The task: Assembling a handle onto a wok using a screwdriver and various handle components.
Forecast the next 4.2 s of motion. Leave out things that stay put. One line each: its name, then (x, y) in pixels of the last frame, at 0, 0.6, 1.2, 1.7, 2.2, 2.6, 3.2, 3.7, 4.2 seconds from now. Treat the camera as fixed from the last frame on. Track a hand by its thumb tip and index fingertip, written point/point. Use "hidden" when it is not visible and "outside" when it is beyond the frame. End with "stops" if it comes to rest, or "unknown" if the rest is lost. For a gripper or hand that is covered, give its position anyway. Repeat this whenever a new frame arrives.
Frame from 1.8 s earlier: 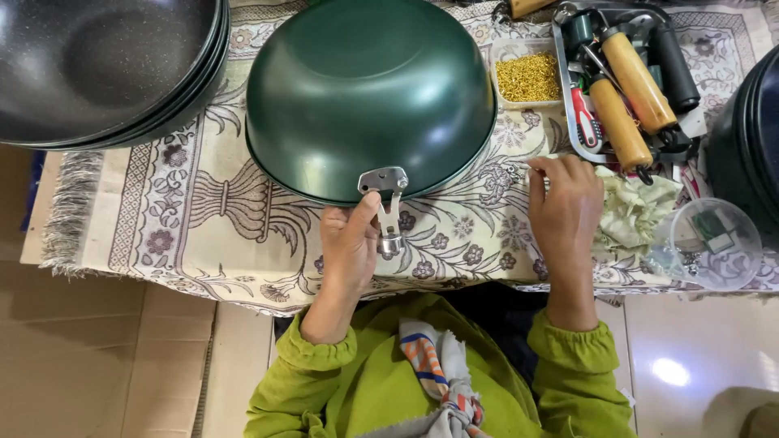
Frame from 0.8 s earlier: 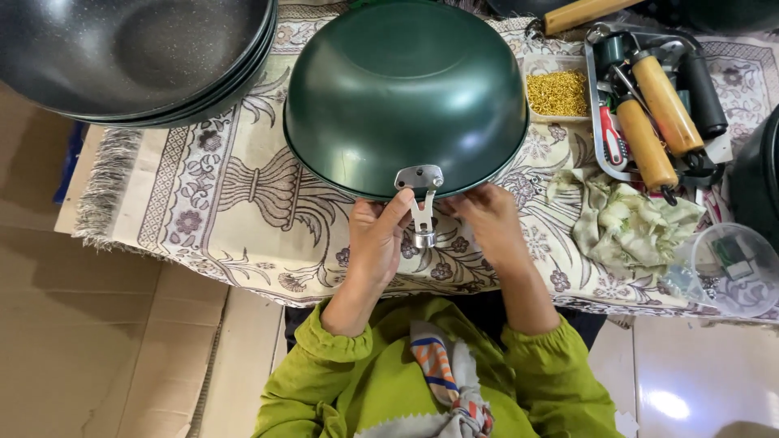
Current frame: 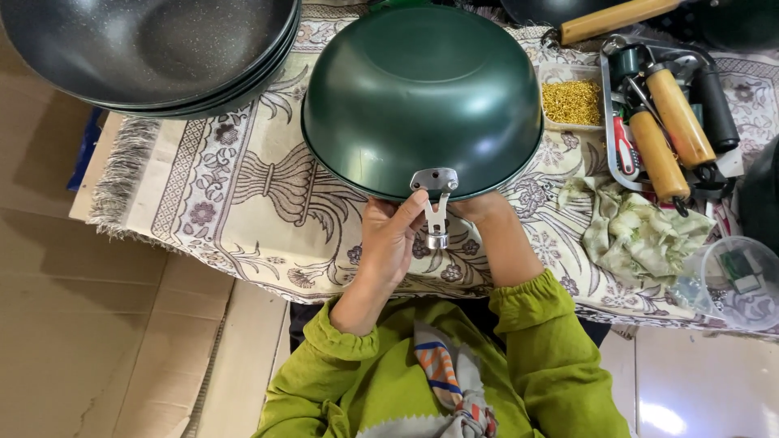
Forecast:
silver metal handle bracket: (436, 203) (436, 201) (439, 203) (436, 203) (429, 209) (436, 208) (439, 208) (436, 213) (438, 222)
left hand: (427, 190)/(412, 172) (425, 188)/(411, 171) (430, 189)/(415, 173) (422, 193)/(406, 181) (417, 199)/(397, 183) (422, 200)/(401, 182) (418, 201)/(400, 185) (421, 204)/(405, 185) (421, 205)/(406, 182)
right hand: (431, 196)/(434, 171) (460, 284)/(457, 267) (432, 209)/(428, 199) (444, 208)/(440, 204) (537, 202)/(532, 191) (545, 190)/(548, 187) (547, 195)/(556, 193) (417, 199)/(432, 198) (410, 198)/(425, 198)

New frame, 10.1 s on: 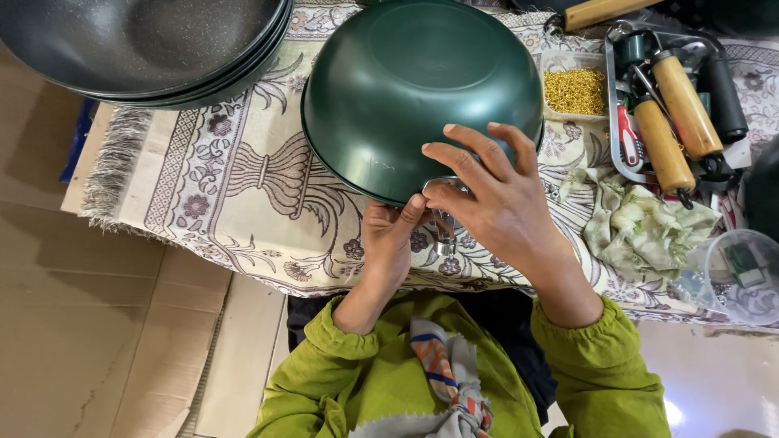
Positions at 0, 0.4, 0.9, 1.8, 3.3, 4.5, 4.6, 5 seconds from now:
silver metal handle bracket: (443, 218) (444, 217) (444, 219) (438, 212) (437, 210) (420, 200) stops
left hand: (421, 201)/(411, 169) (414, 198)/(413, 172) (411, 198)/(408, 170) (407, 192)/(415, 174) (406, 191)/(415, 209) (389, 192)/(395, 188) stops
right hand: (419, 180)/(434, 193) (419, 178)/(436, 196) (411, 187)/(435, 192) (443, 176)/(414, 182) (440, 179)/(434, 183) (453, 203)/(444, 187) (447, 201)/(431, 188) (452, 187)/(424, 195)

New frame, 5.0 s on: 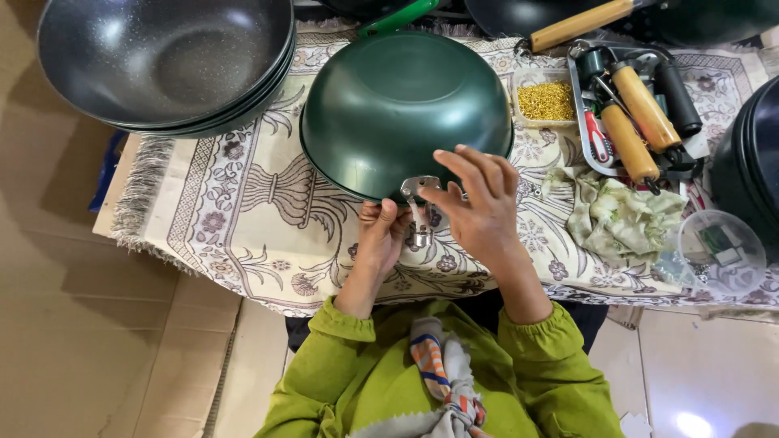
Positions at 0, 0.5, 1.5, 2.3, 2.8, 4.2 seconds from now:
dark green wok: (407, 117) (409, 116) (411, 114) (414, 108) (425, 96) (418, 102)
silver metal handle bracket: (420, 209) (425, 215) (423, 216) (423, 204) (434, 187) (436, 190)
small silver nut: (407, 190) (402, 191) (409, 186) (423, 165) stops
left hand: (388, 201)/(395, 197) (392, 202)/(398, 192) (389, 200)/(396, 189) (392, 196)/(396, 182) (413, 176)/(406, 159) (415, 181)/(411, 164)
right hand: (446, 183)/(422, 193) (403, 193)/(407, 191) (399, 186)/(411, 184) (509, 157)/(506, 156) (537, 189)/(546, 188) (430, 185)/(435, 147)

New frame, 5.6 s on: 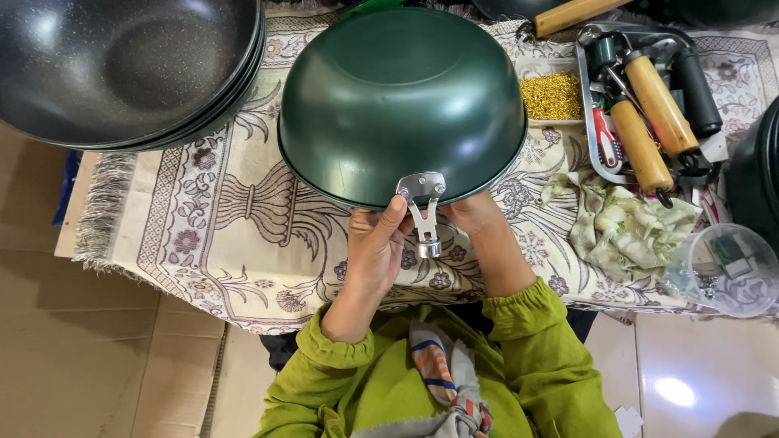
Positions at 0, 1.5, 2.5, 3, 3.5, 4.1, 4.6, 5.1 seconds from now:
dark green wok: (402, 107) (401, 114) (399, 116) (400, 116) (399, 117) stops
silver metal handle bracket: (424, 211) (423, 216) (426, 220) (429, 222) (428, 224) (416, 230) stops
small silver nut: hidden hidden (425, 191) (420, 195) (423, 194) (411, 200) stops
left hand: (405, 202)/(398, 181) (400, 205)/(394, 181) (406, 208)/(400, 187) (406, 210)/(402, 189) (406, 210)/(403, 189) (413, 209)/(395, 185) (409, 208)/(394, 189) (391, 216)/(387, 200)
right hand: (425, 196)/(431, 158) (530, 208)/(536, 205) (434, 188)/(429, 190) (424, 186)/(422, 189) (421, 189)/(423, 190) (411, 194)/(415, 196) (416, 204)/(403, 200) (413, 202)/(410, 197)

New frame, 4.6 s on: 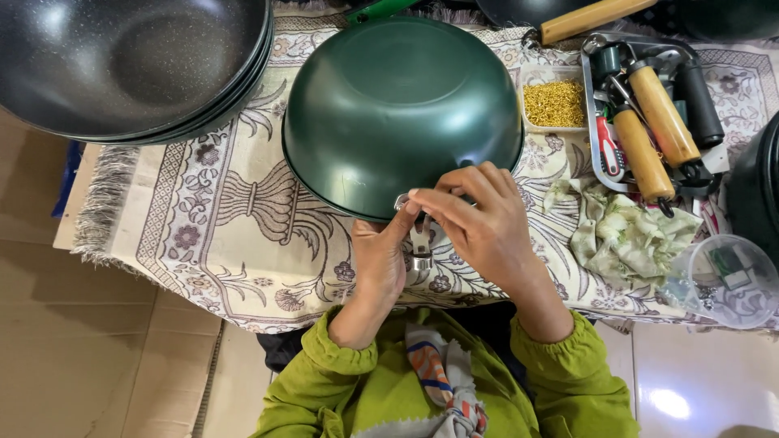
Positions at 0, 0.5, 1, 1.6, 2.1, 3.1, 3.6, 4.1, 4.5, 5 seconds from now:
left hand: (417, 205)/(402, 186) (398, 214)/(394, 198) (403, 210)/(399, 189) (406, 207)/(404, 186) (407, 206)/(403, 185) (403, 207)/(398, 188) (406, 206)/(402, 187) (403, 210)/(397, 189) (407, 208)/(406, 189) (378, 205)/(406, 200)
right hand: (426, 200)/(414, 195) (423, 198)/(420, 193) (423, 197)/(424, 192) (411, 208)/(423, 187) (419, 206)/(420, 195) (424, 211)/(428, 195) (432, 209)/(431, 187) (433, 196)/(431, 194) (426, 194)/(431, 194) (420, 204)/(417, 195)

